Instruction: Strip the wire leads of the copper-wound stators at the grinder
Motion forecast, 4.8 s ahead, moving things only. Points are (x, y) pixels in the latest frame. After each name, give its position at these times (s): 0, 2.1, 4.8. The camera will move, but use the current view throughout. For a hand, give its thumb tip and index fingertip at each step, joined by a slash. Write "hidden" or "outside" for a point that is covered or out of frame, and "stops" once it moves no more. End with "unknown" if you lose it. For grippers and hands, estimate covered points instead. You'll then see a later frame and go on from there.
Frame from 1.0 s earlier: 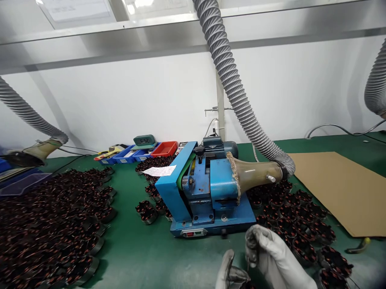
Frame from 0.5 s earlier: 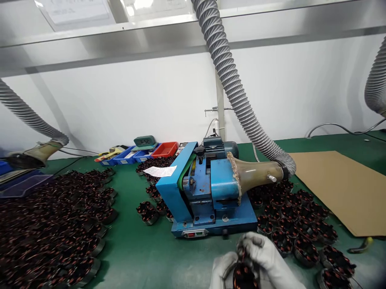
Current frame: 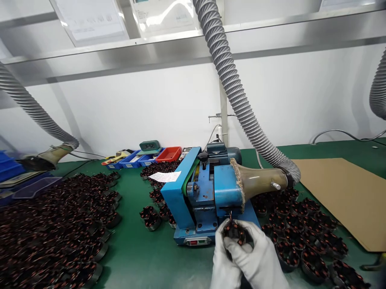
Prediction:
copper-wound black stator: (235, 236) (235, 254) outside
left hand: (238, 241)/(227, 223) (238, 252)/(226, 234) unknown
right hand: (226, 240)/(230, 225) (235, 230)/(229, 232) outside/(234, 268)

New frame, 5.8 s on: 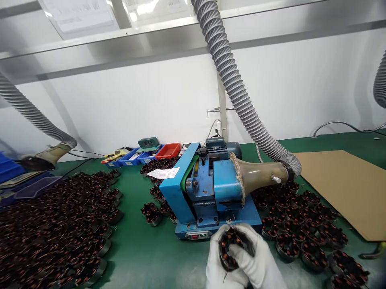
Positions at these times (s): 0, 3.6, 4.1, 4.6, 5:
copper-wound black stator: (154, 217) (154, 217) (154, 217) (161, 252) (199, 288)
left hand: (235, 244)/(227, 228) (83, 256)/(51, 274) (156, 249)/(138, 230) (172, 249)/(164, 257) outside

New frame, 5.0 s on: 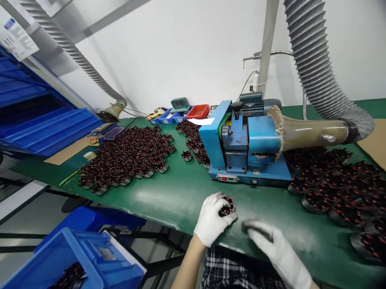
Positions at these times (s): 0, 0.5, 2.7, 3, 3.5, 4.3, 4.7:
copper-wound black stator: (226, 207) (226, 206) (225, 206) (225, 206) (225, 206) (248, 219) (258, 177)
left hand: (233, 216)/(230, 210) (234, 214)/(231, 208) (214, 253)/(213, 268) (216, 253)/(214, 268) (183, 242)/(183, 254) (246, 226)/(246, 202) (261, 177)/(251, 166)
right hand: (248, 232)/(240, 230) (235, 283)/(231, 279) unknown

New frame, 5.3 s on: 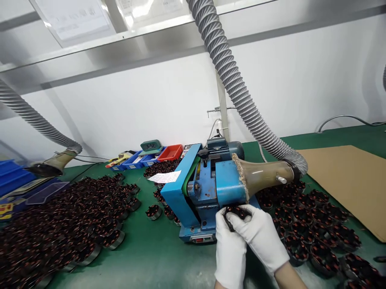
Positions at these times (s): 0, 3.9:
copper-wound black stator: (236, 216) (236, 225)
right hand: (227, 215)/(229, 215) (237, 205)/(235, 208)

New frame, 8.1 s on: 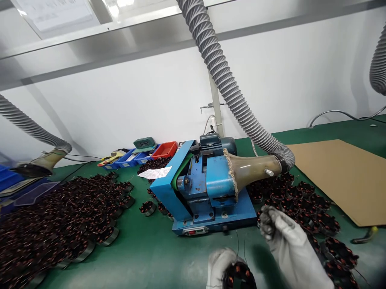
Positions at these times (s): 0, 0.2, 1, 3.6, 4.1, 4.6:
copper-wound black stator: hidden (233, 248) (227, 234) hidden hidden hidden
copper-wound black stator: (148, 209) (148, 209) (148, 209) (202, 273) (225, 275) (228, 236)
right hand: (265, 220)/(261, 214) (231, 249)/(233, 222) (224, 225)/(223, 216) outside/(215, 257) (238, 276)/(233, 274) (227, 245)/(227, 224)

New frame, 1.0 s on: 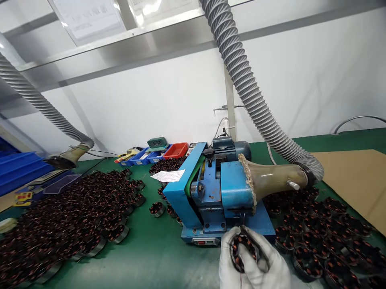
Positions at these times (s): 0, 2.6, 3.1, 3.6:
copper-wound black stator: (157, 210) outside outside (261, 268)
left hand: (239, 238)/(235, 229) outside/(209, 272) (238, 275)/outside (254, 267)/(234, 239)
right hand: (241, 240)/(239, 228) outside/(227, 272) outside (247, 267)/(244, 240)

